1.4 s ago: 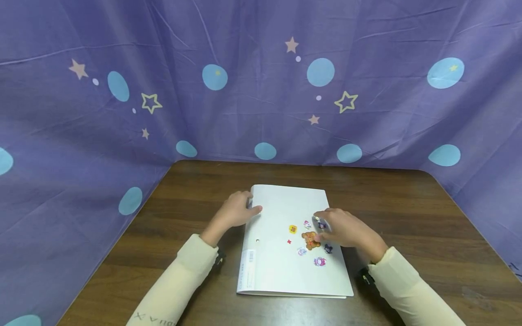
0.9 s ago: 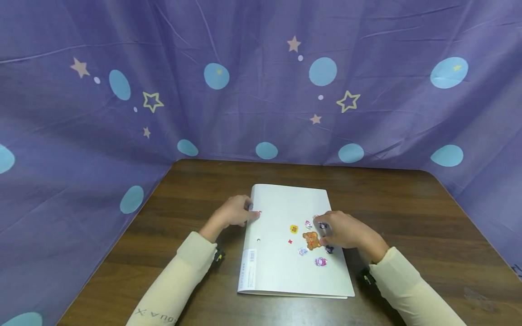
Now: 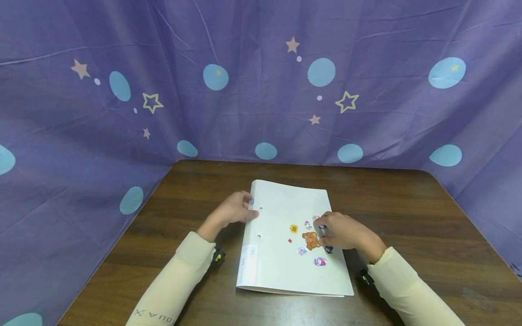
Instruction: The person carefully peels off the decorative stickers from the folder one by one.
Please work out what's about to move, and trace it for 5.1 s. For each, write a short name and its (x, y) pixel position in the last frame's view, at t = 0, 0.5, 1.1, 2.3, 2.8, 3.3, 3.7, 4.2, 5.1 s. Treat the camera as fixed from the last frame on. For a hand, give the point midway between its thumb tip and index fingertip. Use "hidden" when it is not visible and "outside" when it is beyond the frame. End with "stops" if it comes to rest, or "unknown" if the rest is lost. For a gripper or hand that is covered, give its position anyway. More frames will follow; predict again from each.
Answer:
pale lavender character sticker: (302, 251) (302, 251) (302, 251) (302, 251) (302, 244) (300, 243) (306, 235) hidden hidden
right hand: (312, 237) (311, 232) (311, 227) (300, 242) (298, 247) (299, 245) (305, 239) (332, 221) (341, 224)

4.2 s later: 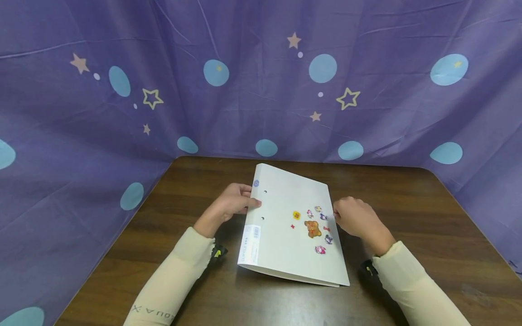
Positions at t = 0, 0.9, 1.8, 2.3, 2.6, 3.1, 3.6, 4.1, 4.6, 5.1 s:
right hand: (332, 218) (341, 220) (297, 218) (290, 221) (290, 221) (288, 222) (291, 220) (298, 216) (323, 213) (336, 216)

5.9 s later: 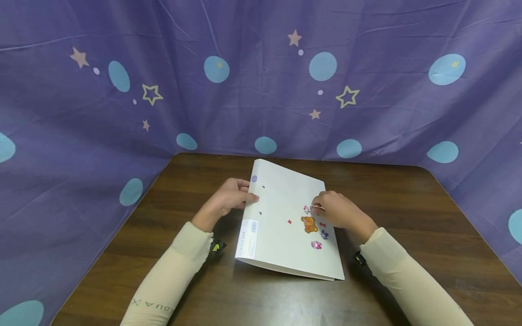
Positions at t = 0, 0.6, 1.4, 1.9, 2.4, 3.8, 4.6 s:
right hand: (308, 211) (300, 215) (301, 214) (302, 212) (308, 211) (333, 213) (313, 214)

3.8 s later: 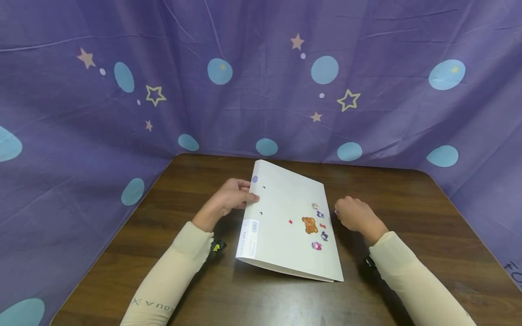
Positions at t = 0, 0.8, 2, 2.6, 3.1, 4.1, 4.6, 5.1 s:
right hand: (333, 215) (314, 215) (315, 218) (315, 216) (313, 216) (310, 217) stops

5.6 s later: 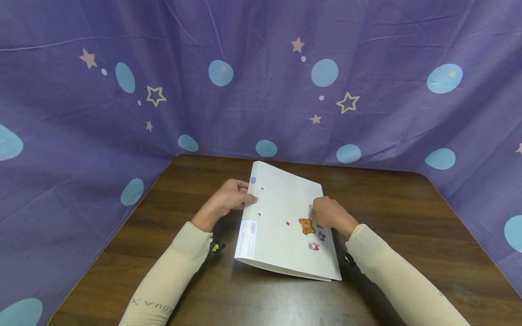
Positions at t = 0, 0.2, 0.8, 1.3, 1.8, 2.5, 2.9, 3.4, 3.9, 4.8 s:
dark purple character sticker: hidden hidden (322, 211) (339, 210) hidden hidden hidden hidden hidden hidden
right hand: (308, 214) (310, 213) (321, 210) (338, 208) (332, 213) (310, 204) (304, 208) (303, 209) (305, 211) (306, 206)

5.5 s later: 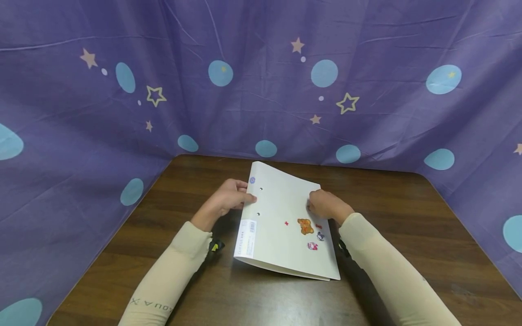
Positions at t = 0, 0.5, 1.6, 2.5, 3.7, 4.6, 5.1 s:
beige character sticker: (308, 206) (309, 207) (314, 208) (340, 211) hidden (340, 215) (340, 215)
right hand: (305, 205) (306, 206) (313, 210) (336, 215) (319, 207) (286, 219) (282, 224)

